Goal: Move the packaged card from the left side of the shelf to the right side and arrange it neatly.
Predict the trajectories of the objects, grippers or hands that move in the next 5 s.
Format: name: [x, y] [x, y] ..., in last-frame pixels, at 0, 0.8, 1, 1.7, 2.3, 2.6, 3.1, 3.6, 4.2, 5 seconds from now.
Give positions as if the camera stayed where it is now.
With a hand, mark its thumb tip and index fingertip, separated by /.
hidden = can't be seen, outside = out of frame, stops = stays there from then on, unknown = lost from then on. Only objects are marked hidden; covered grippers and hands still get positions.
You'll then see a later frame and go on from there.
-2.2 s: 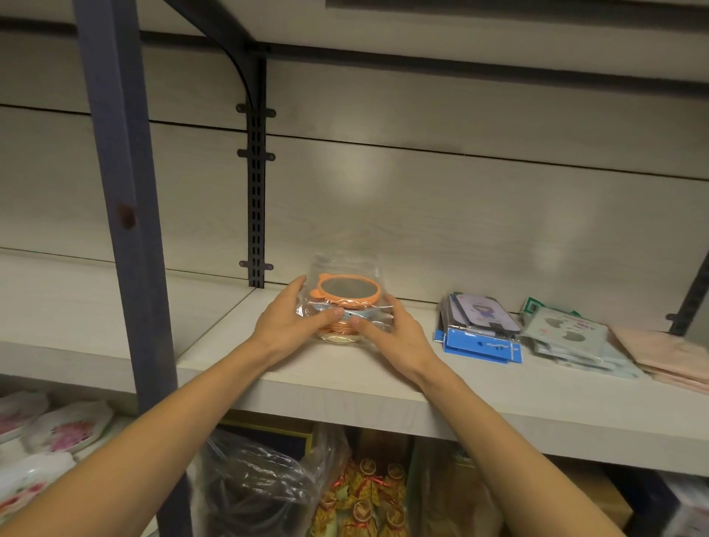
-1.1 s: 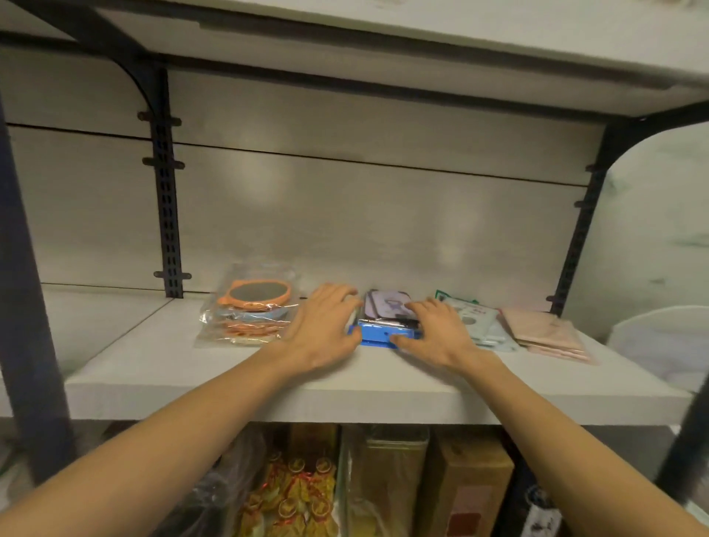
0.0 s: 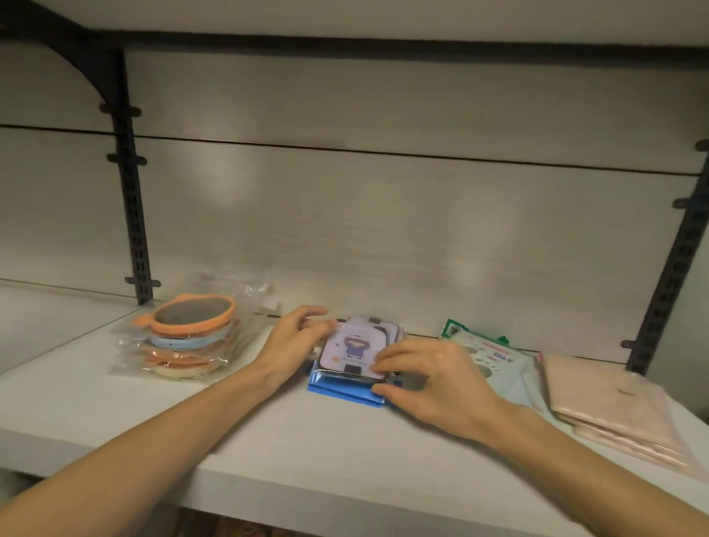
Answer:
purple cartoon packaged phone stand: [353, 347] [325, 357] [319, 361] [322, 350] [326, 356] [326, 358] [319, 388] [322, 378] [328, 403] hidden
purple cartoon packaged phone stand: hidden [383, 351] [380, 346] [380, 342] [423, 320] [401, 350] [343, 350] [342, 340] [350, 363] [323, 365]
left hand: [338, 326]/[331, 315] [312, 329]/[322, 303] [311, 330]/[322, 303] [308, 323]/[318, 304] [309, 322]/[322, 304] [318, 302]/[327, 316] [325, 329]/[319, 304] [328, 320]/[316, 299] [335, 328]/[328, 317] [317, 327]/[316, 304]
right hand: [373, 385]/[373, 367] [388, 328]/[392, 316] [371, 340]/[390, 325] [379, 338]/[406, 316] [447, 308]/[455, 290] [416, 324]/[408, 302] [352, 321]/[359, 288] [381, 332]/[398, 300] [396, 326]/[391, 303] [381, 336]/[396, 318]

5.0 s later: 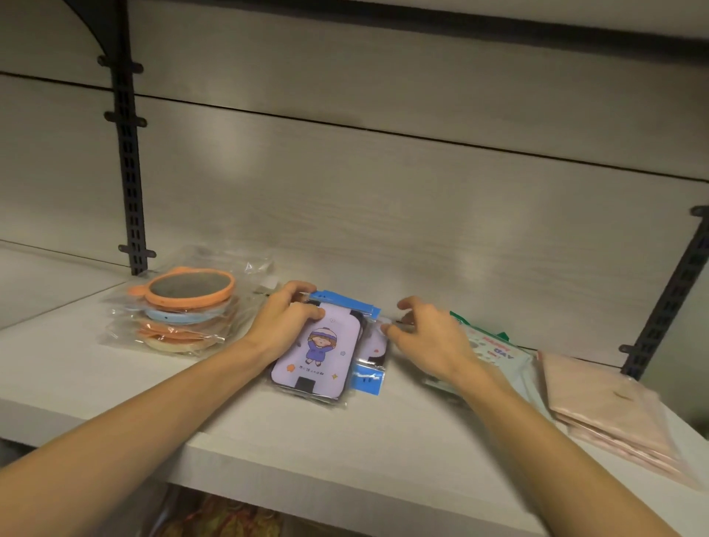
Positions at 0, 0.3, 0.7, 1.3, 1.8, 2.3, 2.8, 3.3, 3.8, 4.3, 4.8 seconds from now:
purple cartoon packaged phone stand: [320, 349] [312, 346] [311, 342] [312, 342] [314, 342] [317, 344] [311, 355] [292, 361] stops
purple cartoon packaged phone stands: [373, 344] [373, 341] [372, 340] [383, 316] [412, 313] [416, 290] [363, 336] [362, 346] [347, 334] [344, 333] [351, 334]
left hand: [317, 310]/[317, 287] [308, 308]/[308, 290] [310, 306]/[303, 287] [307, 305]/[302, 285] [305, 304]/[301, 286] [309, 311]/[306, 296] [308, 295]/[314, 298] [312, 302]/[311, 298] [326, 306]/[311, 295] [320, 299]/[310, 297] [327, 302]/[315, 297]
right hand: [382, 324]/[397, 307] [363, 338]/[394, 324] [361, 333]/[399, 324] [400, 310]/[407, 295] [442, 299]/[440, 286] [441, 291]/[438, 277] [394, 321]/[393, 310] [380, 325]/[381, 303] [355, 312]/[373, 278] [384, 327]/[392, 291] [396, 314]/[389, 285]

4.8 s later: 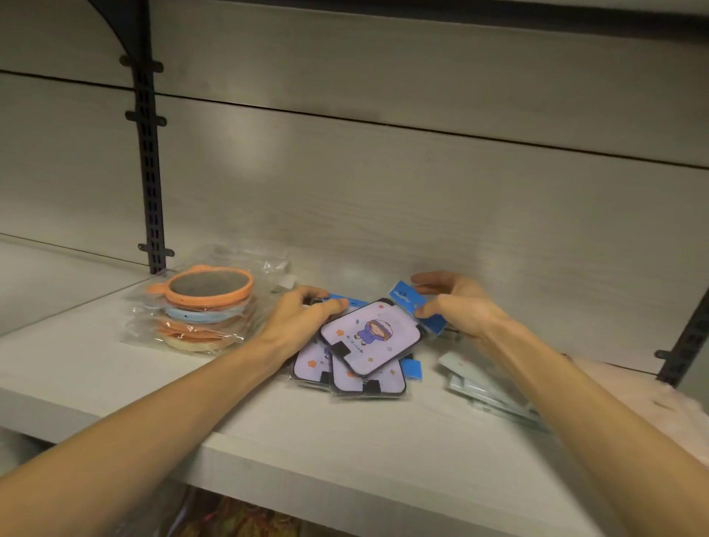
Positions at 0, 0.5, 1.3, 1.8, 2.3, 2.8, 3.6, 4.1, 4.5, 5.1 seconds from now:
purple cartoon packaged phone stands: [371, 335] [356, 340] [332, 343] [318, 337] [326, 342] [329, 347] [331, 397] [338, 400] [347, 401] hidden
purple cartoon packaged phone stand: hidden hidden [399, 346] [398, 322] [429, 295] [394, 325] [350, 349] [356, 337] [365, 329] [371, 355]
left hand: [347, 302]/[333, 297] [354, 309]/[336, 298] [328, 307]/[324, 295] [316, 299]/[320, 279] [320, 305]/[321, 293] [329, 305]/[326, 294] [342, 310]/[332, 295] [341, 292]/[333, 260] [341, 278]/[322, 222] [363, 337]/[319, 240]
right hand: [417, 315]/[410, 285] [393, 307]/[380, 284] [410, 377]/[415, 367] [437, 290]/[441, 292] [469, 237]/[474, 238] [423, 277]/[420, 277] [381, 319]/[401, 303] [365, 328]/[390, 302] [370, 318]/[386, 270] [368, 366]/[404, 296]

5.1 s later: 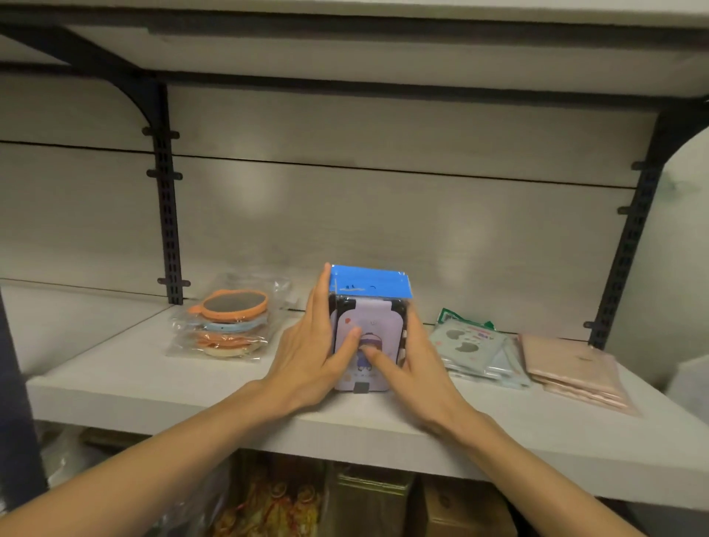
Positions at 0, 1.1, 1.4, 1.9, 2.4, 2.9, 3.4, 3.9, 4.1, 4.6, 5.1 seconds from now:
purple cartoon packaged phone stand: [369, 338] [359, 345] [362, 344] [363, 323] [359, 334] [362, 334] [365, 331] stops
left hand: [362, 324]/[326, 259] [349, 325]/[317, 264] [352, 324]/[329, 265] [353, 300]/[341, 265] [352, 303]/[338, 293] [350, 374]/[345, 327] [359, 361]/[349, 324] [349, 363]/[347, 320] [349, 359]/[348, 321] [347, 348]/[339, 341] [347, 348]/[343, 336]
right hand: [368, 343]/[387, 293] [368, 329]/[399, 269] [374, 333]/[411, 271] [375, 310]/[385, 286] [380, 313]/[394, 310] [374, 376]/[383, 336] [378, 368]/[383, 332] [376, 367]/[386, 333] [379, 366]/[386, 332] [376, 356]/[389, 348] [376, 356]/[381, 345]

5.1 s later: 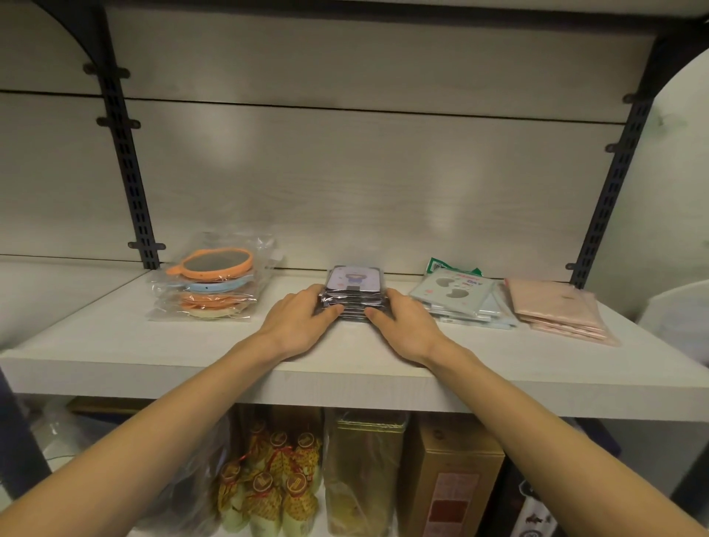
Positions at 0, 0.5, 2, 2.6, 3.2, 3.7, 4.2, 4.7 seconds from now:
purple cartoon packaged phone stand: [354, 279] [354, 280] [350, 280] [325, 275] stops
Happy Day footprint packaged card: [453, 290] [453, 290] [453, 290] [453, 290] [458, 292] [454, 293] [428, 302] [432, 301]
left hand: [339, 302]/[333, 291] [331, 291]/[333, 291] [326, 304]/[337, 277] [299, 307]/[312, 279] [432, 279]/[431, 267] [438, 281]/[434, 269] [424, 280]/[416, 274] [425, 276]/[416, 255]
right hand: [368, 308]/[373, 297] [367, 308]/[377, 284] [371, 308]/[373, 279] [346, 309]/[341, 276] [482, 299]/[483, 287] [469, 280]/[481, 288] [456, 290]/[453, 273] [466, 276]/[466, 265]

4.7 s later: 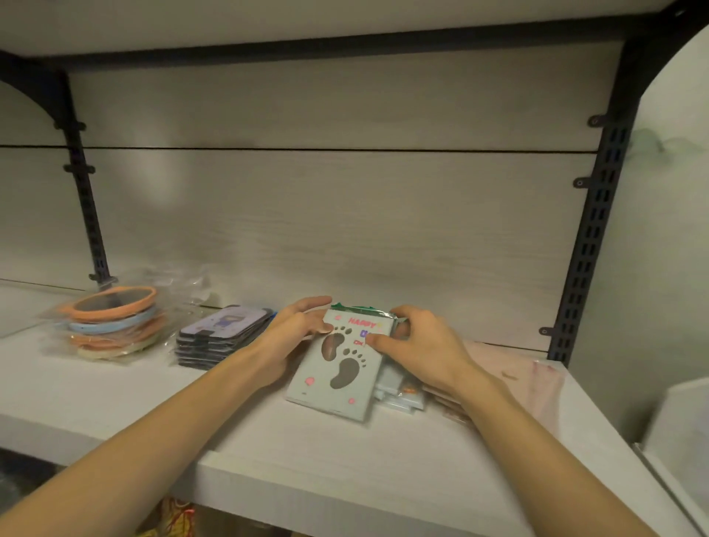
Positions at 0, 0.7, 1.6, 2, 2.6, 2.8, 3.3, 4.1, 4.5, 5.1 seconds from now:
Happy Day footprint packaged card: [341, 361] [318, 377] [319, 370] [319, 367] [321, 364] [312, 366] [303, 373] [294, 392] hidden hidden
Bear footprint packaged card: [391, 375] [387, 358] [388, 347] [395, 337] [396, 347] [371, 371] [366, 377] [354, 383] [330, 377] [326, 372]
left hand: [331, 331]/[335, 304] [320, 321]/[324, 304] [319, 313]/[316, 301] [312, 315]/[309, 305] [314, 313]/[306, 306] [314, 313]/[314, 311] [324, 329]/[315, 311] [329, 326]/[327, 308] [321, 318]/[315, 306] [306, 324]/[307, 314]
right hand: [368, 336]/[383, 321] [408, 329]/[409, 313] [395, 337]/[425, 299] [415, 319]/[428, 307] [377, 292]/[394, 275] [354, 319]/[358, 303] [365, 354]/[353, 305] [374, 326]/[393, 307] [389, 319]/[398, 288] [374, 353]/[407, 314]

